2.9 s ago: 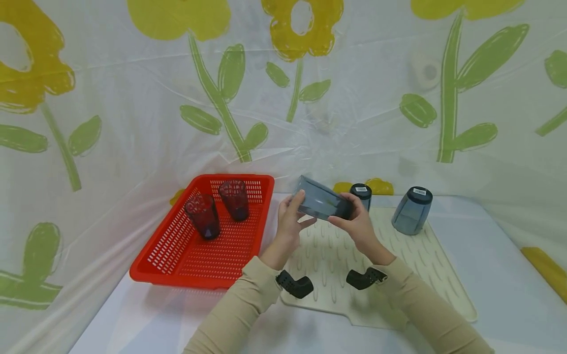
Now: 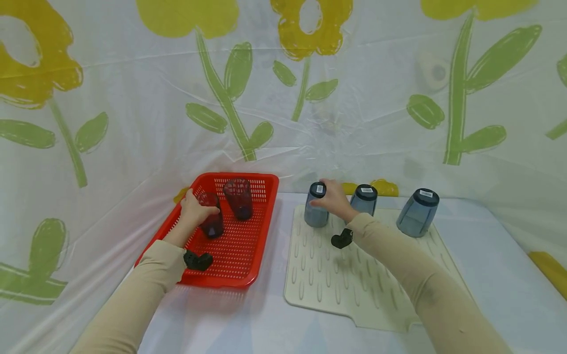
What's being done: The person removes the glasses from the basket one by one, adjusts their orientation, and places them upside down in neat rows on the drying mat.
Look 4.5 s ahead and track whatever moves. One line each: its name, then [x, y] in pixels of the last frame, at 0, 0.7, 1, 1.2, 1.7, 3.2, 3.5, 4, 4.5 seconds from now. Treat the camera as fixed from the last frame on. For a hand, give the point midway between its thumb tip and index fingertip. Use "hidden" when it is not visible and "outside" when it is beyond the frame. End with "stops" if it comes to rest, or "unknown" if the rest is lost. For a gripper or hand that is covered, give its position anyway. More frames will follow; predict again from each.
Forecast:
translucent blue-gray glass: [210, 215] [210, 215] [209, 215] [207, 216] [208, 214] [210, 193] [219, 187] [245, 187] [283, 192]
left hand: [200, 198] [197, 205] [200, 206] [202, 205] [200, 204] [200, 180] [211, 175] [233, 175] [267, 179]
right hand: [313, 192] [311, 192] [312, 192] [313, 193] [317, 196] [342, 205] [344, 204] [346, 204] [356, 210]

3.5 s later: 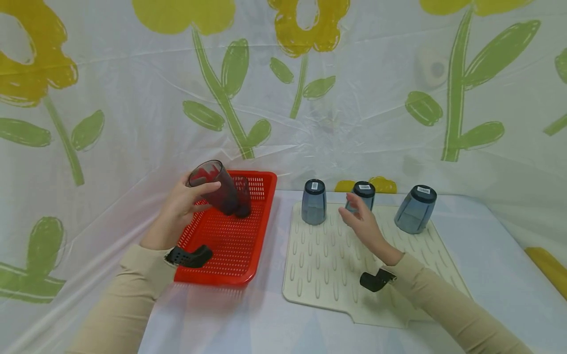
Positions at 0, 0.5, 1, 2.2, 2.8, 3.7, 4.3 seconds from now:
translucent blue-gray glass: [215, 187] [242, 185] [278, 190] [333, 211] [335, 215] [344, 215] [349, 216]
left hand: [208, 174] [231, 174] [265, 177] [314, 200] [316, 204] [319, 214] [320, 221]
right hand: [342, 201] [344, 202] [354, 208] [349, 220] [348, 223] [360, 217] [368, 212]

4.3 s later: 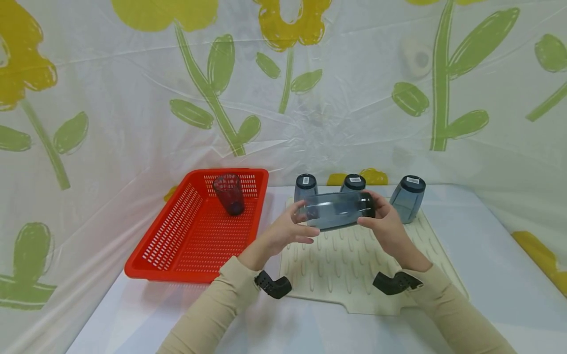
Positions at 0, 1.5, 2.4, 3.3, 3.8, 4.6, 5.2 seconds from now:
translucent blue-gray glass: [338, 209] [393, 230] [419, 230] stops
left hand: [310, 215] [235, 200] [212, 202] [208, 199] [212, 192] [215, 187] [222, 186]
right hand: [357, 205] [398, 212] [422, 212] [428, 216] [433, 216] [444, 200] [401, 212]

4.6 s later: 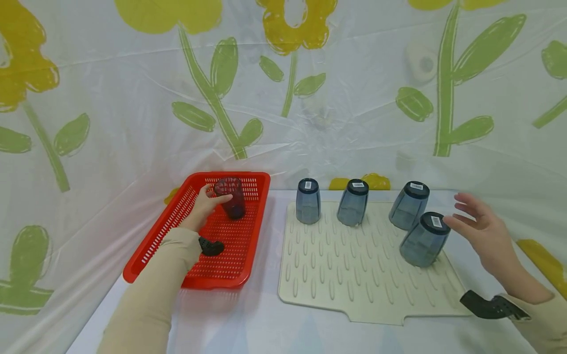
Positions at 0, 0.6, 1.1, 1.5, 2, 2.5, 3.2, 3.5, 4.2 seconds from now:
translucent blue-gray glass: [231, 198] [231, 198] [231, 198] [231, 197] [228, 199] [223, 191] [235, 182] [244, 179] [271, 185]
left hand: [216, 189] [223, 189] [224, 187] [225, 187] [223, 187] [214, 179] [225, 170] [234, 167] [256, 173]
right hand: [449, 207] [405, 219] [375, 234] [365, 243] [364, 248] [365, 244] [367, 235] [365, 231] [359, 223]

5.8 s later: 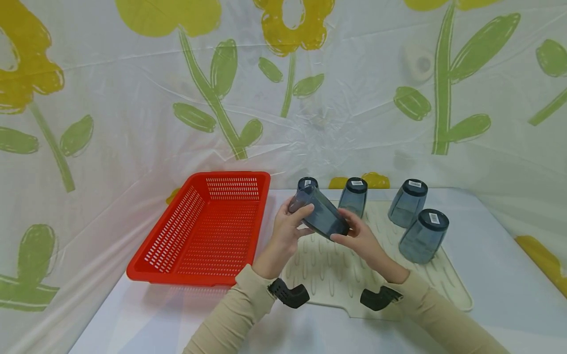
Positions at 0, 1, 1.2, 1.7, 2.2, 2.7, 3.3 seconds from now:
translucent blue-gray glass: [319, 212] [333, 215] [338, 216] [343, 222] [350, 222] [356, 224] [359, 230]
left hand: [301, 200] [307, 208] [308, 210] [308, 219] [294, 211] [267, 200] [243, 197]
right hand: [334, 222] [344, 223] [350, 221] [359, 215] [362, 209] [360, 210] [358, 216]

